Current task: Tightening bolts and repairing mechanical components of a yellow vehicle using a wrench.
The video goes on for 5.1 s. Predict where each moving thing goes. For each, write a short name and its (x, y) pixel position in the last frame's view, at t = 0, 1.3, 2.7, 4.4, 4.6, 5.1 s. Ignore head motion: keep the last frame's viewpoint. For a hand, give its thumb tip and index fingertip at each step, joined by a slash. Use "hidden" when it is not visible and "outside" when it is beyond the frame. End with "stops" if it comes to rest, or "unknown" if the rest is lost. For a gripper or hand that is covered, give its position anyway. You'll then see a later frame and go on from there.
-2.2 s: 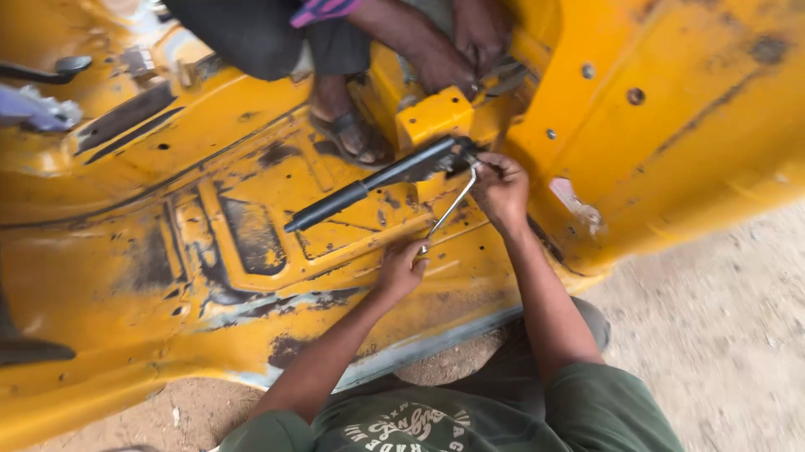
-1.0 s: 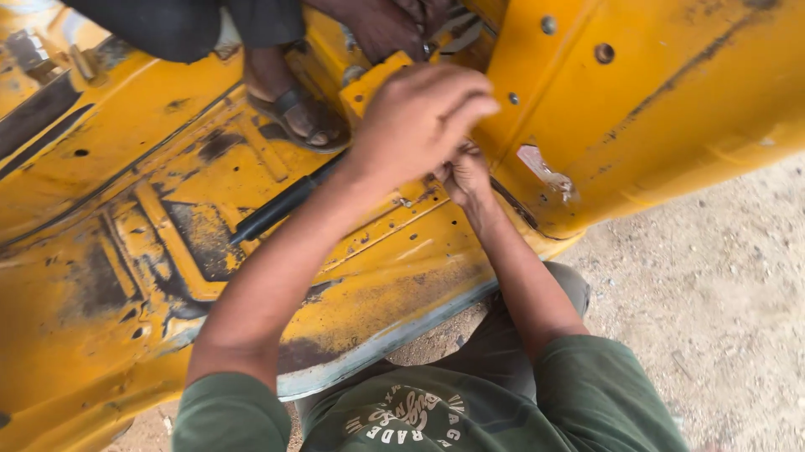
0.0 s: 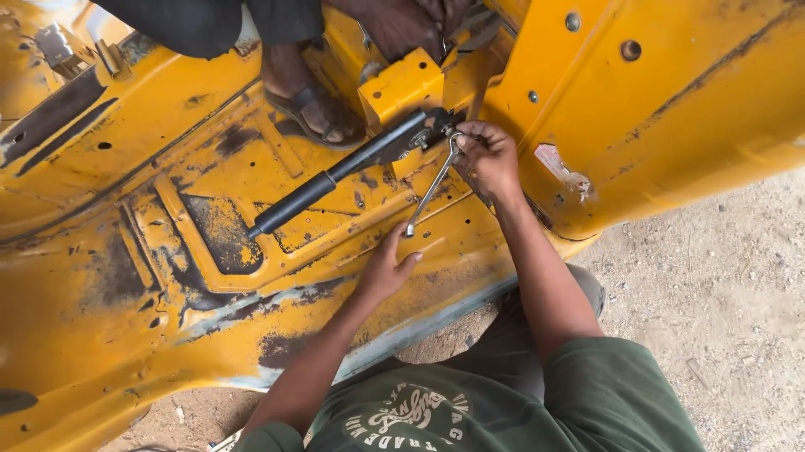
silver ring wrench: (431, 190) (423, 183) (417, 169) hidden (420, 172) (419, 193)
left hand: (417, 253)/(403, 221) (381, 231)/(386, 231) (405, 200)/(404, 180) unknown
right hand: (461, 136)/(461, 129) (464, 135)/(464, 126) (463, 140)/(460, 137) (464, 144)/(455, 147) (473, 134)/(466, 141) (463, 141)/(462, 142)

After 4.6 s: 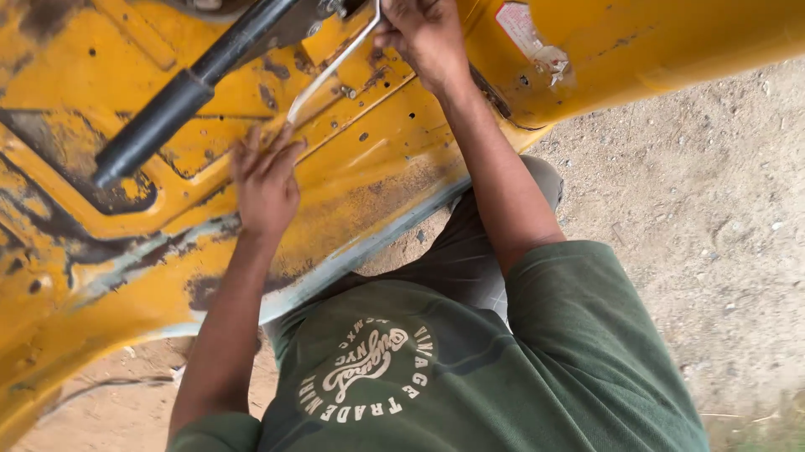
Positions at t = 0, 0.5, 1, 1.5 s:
silver ring wrench: (333, 65) (337, 95) (348, 59) (362, 18)
left hand: (297, 160)/(302, 146) (316, 159)/(305, 132) (379, 5)/outside (356, 20)/(355, 31)
right hand: outside/(387, 11) (382, 10)/(380, 13) (391, 18)/(379, 10) (388, 2)/outside

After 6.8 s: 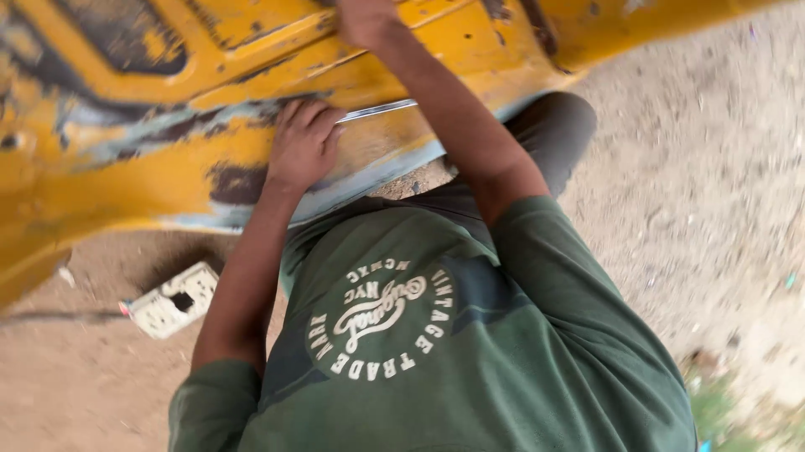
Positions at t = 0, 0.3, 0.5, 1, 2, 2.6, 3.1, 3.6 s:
silver ring wrench: (384, 108) (358, 114) (406, 103) (363, 124) (387, 126) (387, 126) (437, 73) (462, 5)
left hand: (336, 129)/(338, 114) (334, 130)/(328, 112) (328, 125)/(322, 108) (319, 126)/(314, 120) outside outside outside outside
right hand: (343, 24)/(339, 9) (292, 44)/(299, 34) (228, 86)/(201, 69) outside outside (442, 20)/outside (444, 109)/(440, 102) outside

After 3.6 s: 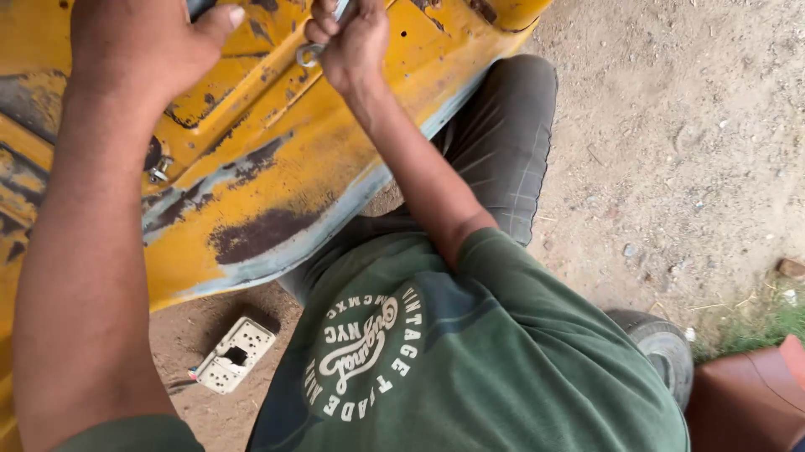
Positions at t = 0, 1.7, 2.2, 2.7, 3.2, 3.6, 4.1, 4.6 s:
silver ring wrench: (335, 18) (303, 35) (324, 82) (334, 95) stops
black handbrake lever: (201, 6) (223, 3) (296, 122) (470, 174) (653, 123) (636, 97) (705, 51) (634, 49)
left hand: (224, 22)/outside (252, 60)/outside (269, 167)/(252, 145) (424, 270)/(427, 215) (439, 207)/(440, 183) (452, 185)/(454, 171) (447, 184)/(447, 172) (440, 182)/(440, 176)
right hand: outside (333, 4)/(311, 34) (343, 134)/(347, 110) (436, 162)/(420, 148) (629, 118)/(640, 118) (608, 102)/(622, 102) (681, 55)/(690, 49) (615, 63)/(619, 61)

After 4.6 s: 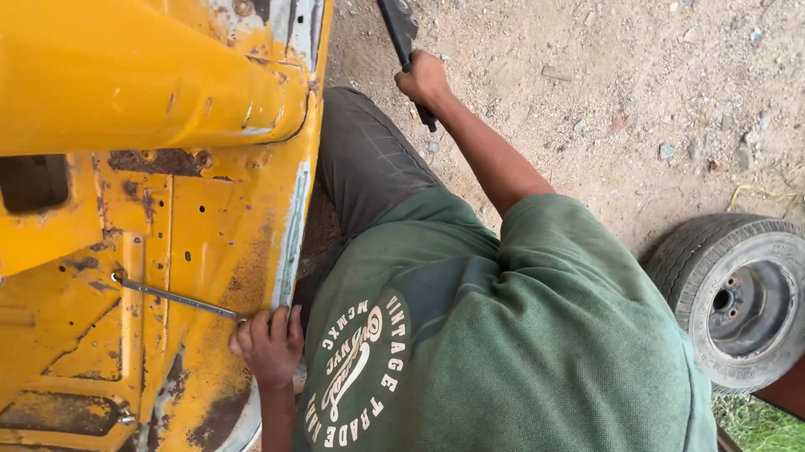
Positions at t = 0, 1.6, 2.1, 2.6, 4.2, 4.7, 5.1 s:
left hand: (295, 308)/(286, 308) (4, 422)/(21, 411) unknown
right hand: (402, 76)/(409, 68) (206, 258)/(190, 261) (170, 263)/(153, 262) (168, 261)/(151, 265) outside (183, 288)/(175, 288) (152, 286)/(146, 284)

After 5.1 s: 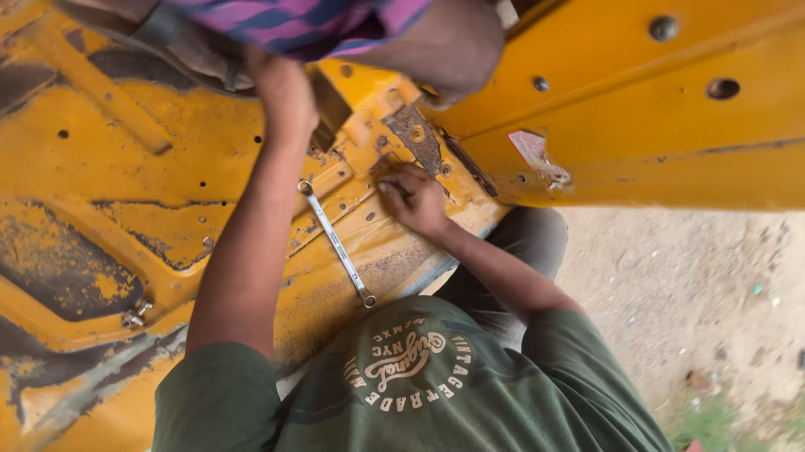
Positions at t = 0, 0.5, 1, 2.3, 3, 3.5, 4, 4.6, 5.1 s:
left hand: (291, 33)/(287, 18) (236, 46)/(261, 16) outside (212, 23)/outside (295, 118)/(299, 86) (329, 222)/(320, 207) stops
right hand: (385, 185)/(382, 180) (377, 195)/(377, 188) (392, 212)/(384, 187) (390, 213)/(378, 185) stops

